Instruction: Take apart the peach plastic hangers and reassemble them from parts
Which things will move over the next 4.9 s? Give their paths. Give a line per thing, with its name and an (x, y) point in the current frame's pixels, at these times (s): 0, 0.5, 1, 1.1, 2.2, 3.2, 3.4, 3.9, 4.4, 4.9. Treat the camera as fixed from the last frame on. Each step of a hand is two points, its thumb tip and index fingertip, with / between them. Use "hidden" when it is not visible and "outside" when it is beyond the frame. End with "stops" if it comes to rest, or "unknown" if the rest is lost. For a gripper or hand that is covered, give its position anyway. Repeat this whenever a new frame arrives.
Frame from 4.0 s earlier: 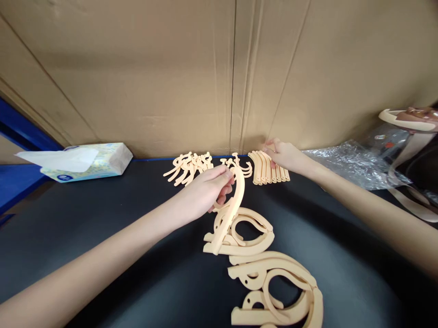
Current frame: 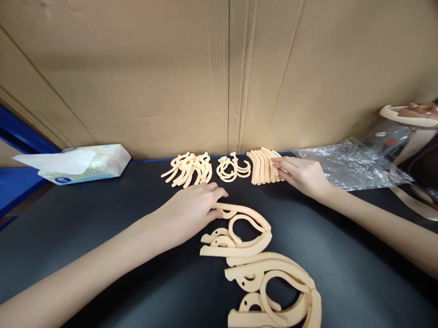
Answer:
peach plastic folding hanger: (241, 230) (243, 226) (275, 197) (278, 197) (239, 153) (218, 192) (222, 192) (232, 191) (251, 150) (265, 159)
curved peach hanger arm: hidden hidden hidden hidden (270, 140) (280, 162) (281, 163) (282, 169) (282, 169) hidden
left hand: (222, 211)/(226, 199) (229, 206)/(224, 206) (235, 158)/(233, 173) (234, 155)/(233, 171) (219, 143)/(226, 173) (238, 171)/(230, 184) unknown
right hand: (280, 168)/(274, 168) (277, 170)/(269, 171) (249, 163)/(247, 164) (254, 160)/(250, 160) (276, 141)/(288, 133) (270, 148)/(273, 164) (276, 147)/(276, 149) (267, 144)/(269, 152) (250, 157)/(250, 151) (258, 156)/(259, 163)

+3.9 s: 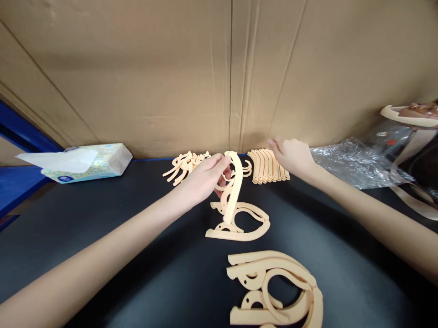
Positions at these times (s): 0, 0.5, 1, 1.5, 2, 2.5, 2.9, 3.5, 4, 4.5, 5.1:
peach plastic folding hanger: (234, 190) (253, 148) (267, 158) (276, 179) (243, 156) (248, 174) (275, 160) (301, 140) (283, 164) hidden hidden
peach plastic folding hanger: (241, 221) (241, 221) (241, 221) (241, 221) (241, 221) (241, 221) (241, 221) (241, 221) (241, 221) (242, 218) (266, 177)
left hand: (233, 156)/(230, 172) (237, 152)/(237, 164) (238, 159)/(232, 173) (234, 151)/(227, 154) (226, 158)/(230, 164) (236, 171)/(238, 184) (221, 149)/(220, 165) (197, 152)/(191, 153) (222, 212)/(225, 193) (228, 193)/(226, 197) (229, 154)/(232, 170)
right hand: (268, 143)/(270, 151) (253, 156)/(252, 150) (260, 155)/(261, 162) (274, 138)/(273, 124) (260, 157)/(253, 151) (262, 174)/(251, 176) (264, 146)/(262, 160) (300, 129)/(298, 132) (287, 169)/(278, 168) (271, 175)/(265, 174) (255, 157)/(253, 159)

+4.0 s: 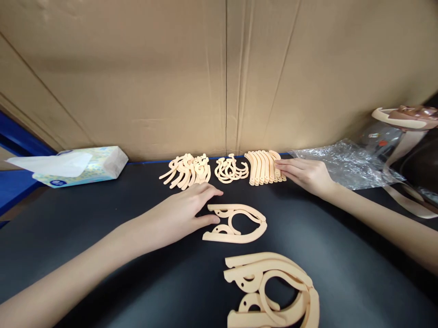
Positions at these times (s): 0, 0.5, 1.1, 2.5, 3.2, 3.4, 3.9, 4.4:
peach plastic folding hanger: (237, 223) (239, 220) (262, 179) (233, 154) (231, 179) (235, 184) (225, 198) (231, 201)
curved peach hanger arm: hidden hidden hidden (259, 147) (256, 177) (265, 192) (283, 157) (282, 165)
left hand: (219, 214)/(222, 196) (225, 196)/(223, 200) (226, 157)/(229, 173) (231, 169)/(230, 169) (234, 201)/(240, 198) (236, 212)/(240, 202) (247, 184)/(236, 195) (243, 178)/(230, 191)
right hand: (284, 171)/(275, 170) (268, 177)/(262, 176) (251, 159)/(250, 161) (262, 155)/(270, 151) (259, 179)/(245, 171) (258, 178)/(249, 180) (283, 150)/(280, 146) (278, 153)/(279, 150)

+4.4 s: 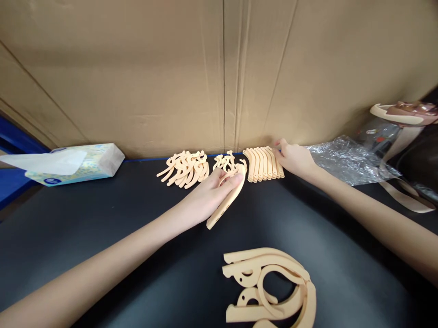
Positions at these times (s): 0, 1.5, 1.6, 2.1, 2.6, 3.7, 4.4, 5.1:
peach plastic folding hanger: (229, 198) (317, 180) (313, 184) (239, 157) (239, 171) (276, 159) hidden hidden
left hand: (241, 174)/(228, 188) (198, 148)/(200, 159) (189, 150)/(191, 158) (230, 153)/(236, 177) (236, 170)/(229, 189) (192, 157)/(184, 156) (190, 162)/(189, 161) (210, 156)/(206, 156)
right hand: (276, 150)/(277, 147) (271, 131)/(267, 141) (272, 134)/(267, 135) (272, 141)/(283, 137) (253, 169)/(247, 167) (266, 152)/(265, 153) (260, 165)/(257, 168) (266, 164)/(252, 163)

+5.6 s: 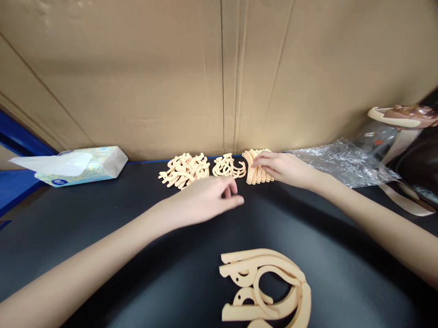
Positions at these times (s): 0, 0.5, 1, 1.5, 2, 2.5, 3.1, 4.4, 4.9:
peach plastic folding hanger: (270, 292) (274, 293) (272, 256) (272, 224) (316, 214) (290, 200) (226, 170) (220, 199) (207, 223)
curved peach hanger arm: hidden hidden hidden hidden hidden (278, 165) (242, 163) (245, 184) (269, 173)
left hand: (242, 199)/(233, 197) (238, 276)/(232, 262) (229, 236)/(224, 240) (231, 188)/(228, 205) (219, 180)/(214, 191) (193, 148)/(189, 150) (228, 186)/(231, 176) (221, 207)/(238, 196) (234, 194)/(231, 209)
right hand: (264, 166)/(253, 168) (254, 176)/(249, 179) (246, 236)/(253, 227) (244, 189)/(254, 194) (249, 175)/(254, 189) (276, 142)/(270, 141) (251, 180)/(250, 172) (246, 184)/(242, 178) (259, 159)/(256, 170)

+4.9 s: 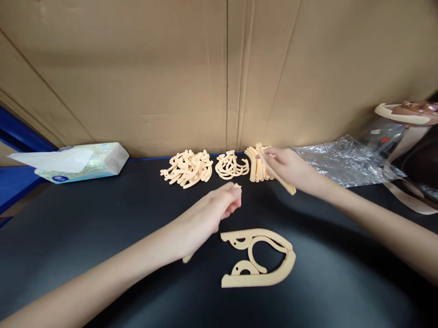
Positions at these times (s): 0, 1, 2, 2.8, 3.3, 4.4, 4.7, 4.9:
peach plastic folding hanger: (212, 220) (248, 169) (244, 173) (301, 203) (310, 178) (251, 181) (242, 177) (243, 172)
curved peach hanger arm: (274, 170) (265, 152) hidden hidden hidden hidden hidden hidden
left hand: (240, 191)/(237, 206) (253, 177)/(251, 165) unknown
right hand: (264, 156)/(261, 167) (263, 154)/(262, 146) (246, 148)/(250, 167) (260, 161)/(252, 166) (273, 128)/(264, 132) (249, 171)/(246, 167) (255, 174)/(252, 180) (252, 175)/(246, 179)

